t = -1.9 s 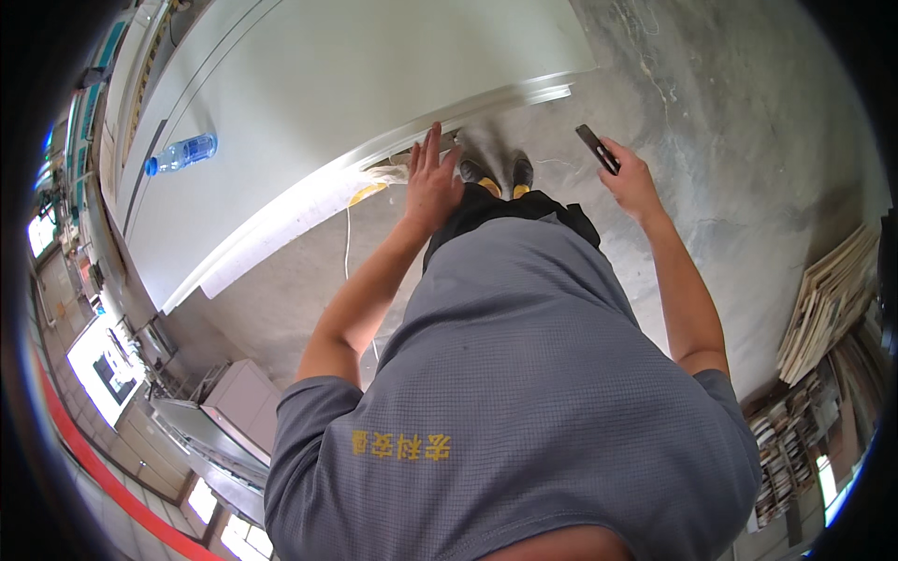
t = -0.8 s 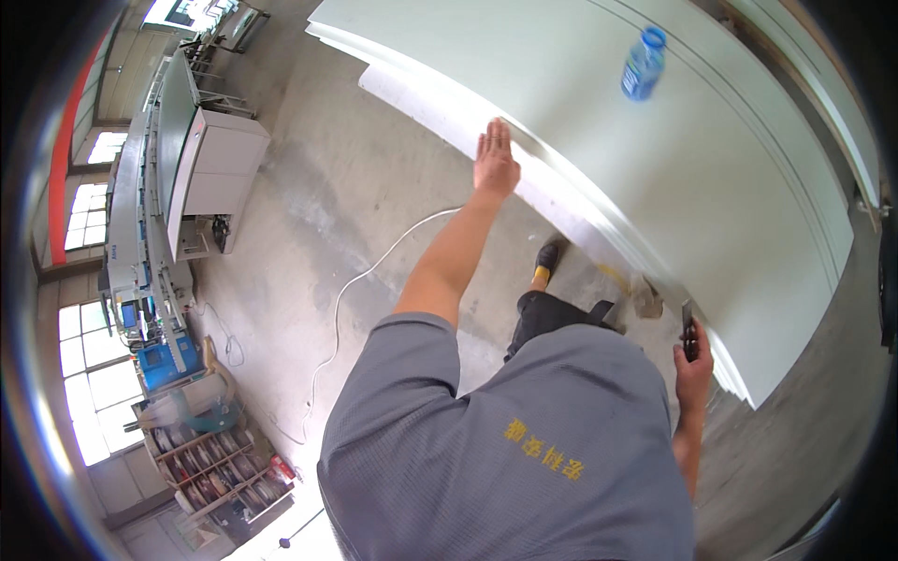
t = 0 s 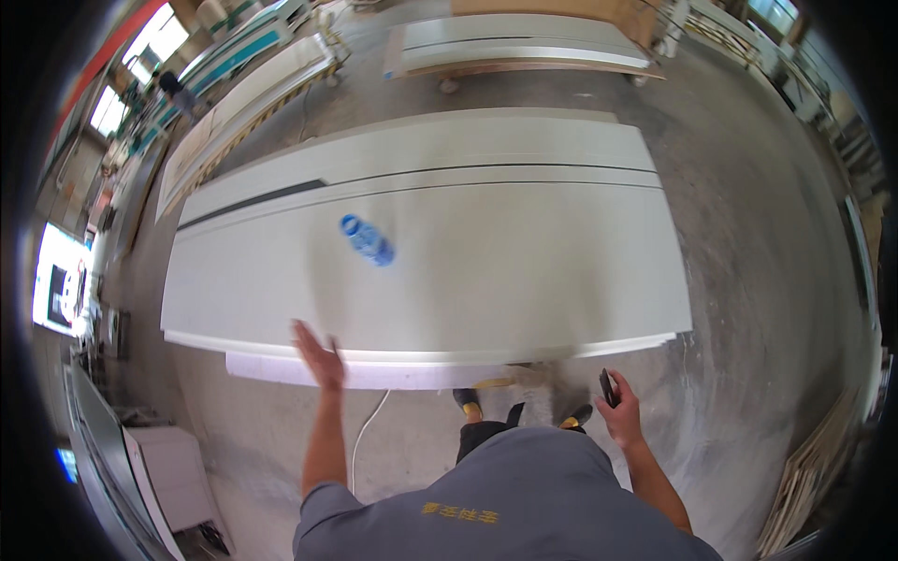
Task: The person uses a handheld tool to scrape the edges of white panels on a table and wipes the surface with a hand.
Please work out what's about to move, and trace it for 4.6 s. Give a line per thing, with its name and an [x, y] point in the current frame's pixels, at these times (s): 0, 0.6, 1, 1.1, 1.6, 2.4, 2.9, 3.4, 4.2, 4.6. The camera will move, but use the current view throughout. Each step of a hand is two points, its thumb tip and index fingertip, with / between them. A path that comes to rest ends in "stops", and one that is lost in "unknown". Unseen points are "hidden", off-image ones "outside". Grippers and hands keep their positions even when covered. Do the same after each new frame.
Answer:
black flat metal scraper blade: [609, 388] [737, 400] [769, 315] [775, 291] [755, 158] [716, 143] [662, 87] [658, 74] [645, 63] [647, 63]
left hand: [328, 336]/[299, 324] [694, 363]/[692, 342] [774, 306]/[766, 311] [780, 282]/[773, 287] [750, 150]/[746, 156] [613, 135]/[605, 139] [599, 59]/[590, 53] [636, 62]/[634, 56] [607, 34]/[603, 30] [607, 35]/[604, 30]
right hand: [599, 399]/[609, 375] [728, 405]/[732, 388] [765, 320]/[769, 304] [771, 296]/[776, 279] [755, 163]/[754, 150] [716, 131]/[713, 134] [658, 82]/[656, 87] [658, 75]/[661, 81] [642, 63]/[645, 63] [645, 63]/[647, 63]

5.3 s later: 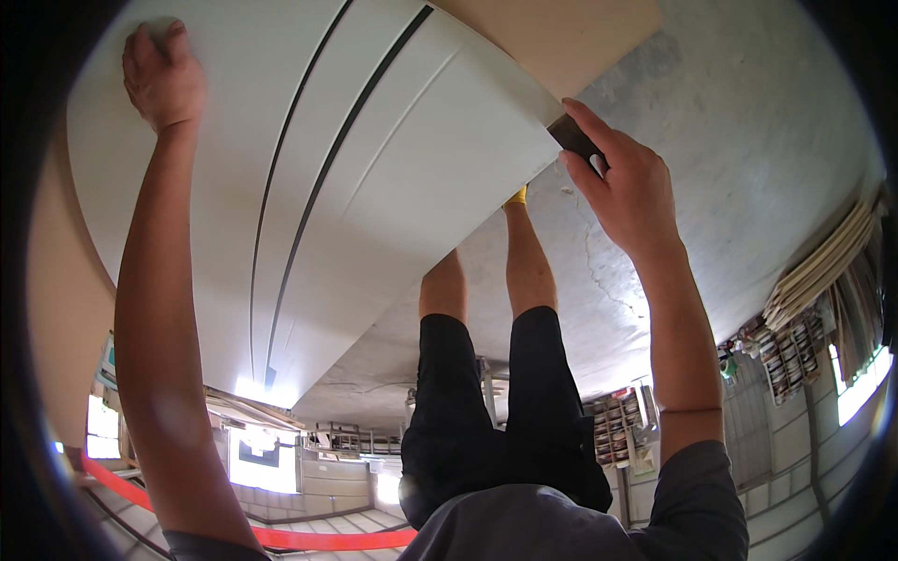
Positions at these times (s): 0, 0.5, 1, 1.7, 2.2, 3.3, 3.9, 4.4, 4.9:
black flat metal scraper blade: [578, 143] [520, 82] [510, 70] [517, 68] [521, 55] [480, 50] [470, 36] [506, 51] [477, 43]
right hand: [571, 157]/[569, 104] [513, 98]/[507, 44] [501, 88]/[494, 33] [504, 87]/[492, 30] [486, 77]/[500, 15] [469, 70]/[473, 18] [453, 52]/outside [486, 64]/outside [464, 61]/[478, 6]

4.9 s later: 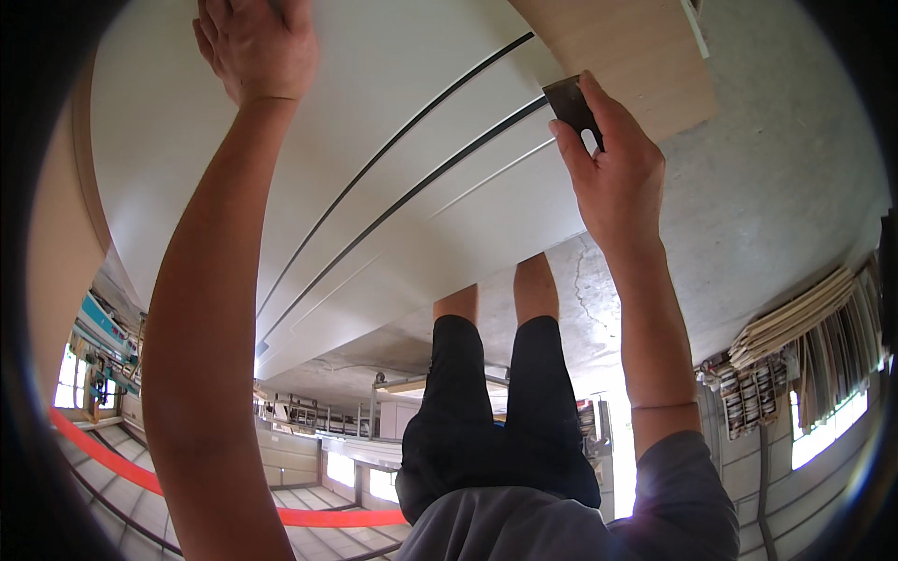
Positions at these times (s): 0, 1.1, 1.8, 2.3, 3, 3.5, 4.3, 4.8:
black flat metal scraper blade: [574, 112] [557, 65] [553, 54] [539, 71] outside outside hidden hidden
right hand: [558, 123]/[585, 81] [544, 81]/[558, 33] [549, 80]/[557, 25] [524, 85]/[551, 40] [505, 11]/outside outside unknown

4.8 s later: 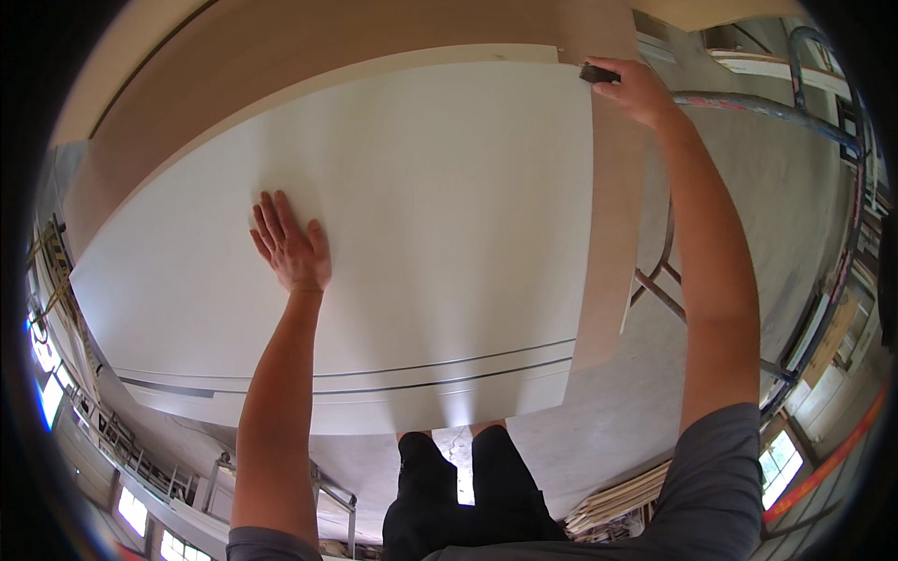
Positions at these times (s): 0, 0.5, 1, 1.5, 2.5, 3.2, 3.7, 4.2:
black flat metal scraper blade: [602, 76] [595, 74] [468, 68] [664, 94] [480, 67] [190, 146] [128, 198] [103, 221]
right hand: [597, 85]/[589, 61] [595, 85]/[579, 59] [470, 78]/[455, 57] [644, 97]/[635, 75] [474, 78]/[456, 54] [190, 154]/[184, 138] [128, 203]/[126, 192] [103, 225]/[102, 216]

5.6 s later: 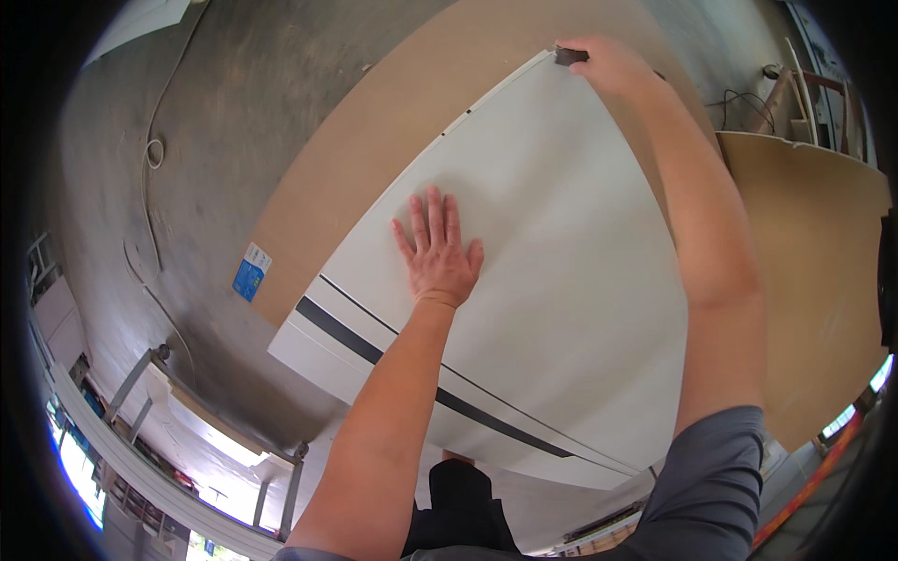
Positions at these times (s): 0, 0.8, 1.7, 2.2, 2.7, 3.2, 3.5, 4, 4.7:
black flat metal scraper blade: [574, 58] [542, 66] [563, 68] [504, 111] [410, 198] [359, 250] [357, 253] [358, 248] [356, 243]
right hand: [578, 66]/[562, 42] [549, 71]/[522, 51] [558, 74]/[535, 57] [499, 115]/[474, 101] [412, 204]/[390, 191] [362, 255]/[340, 242] [360, 257]/[340, 247] [361, 253]/[338, 245] [363, 246]/[337, 243]

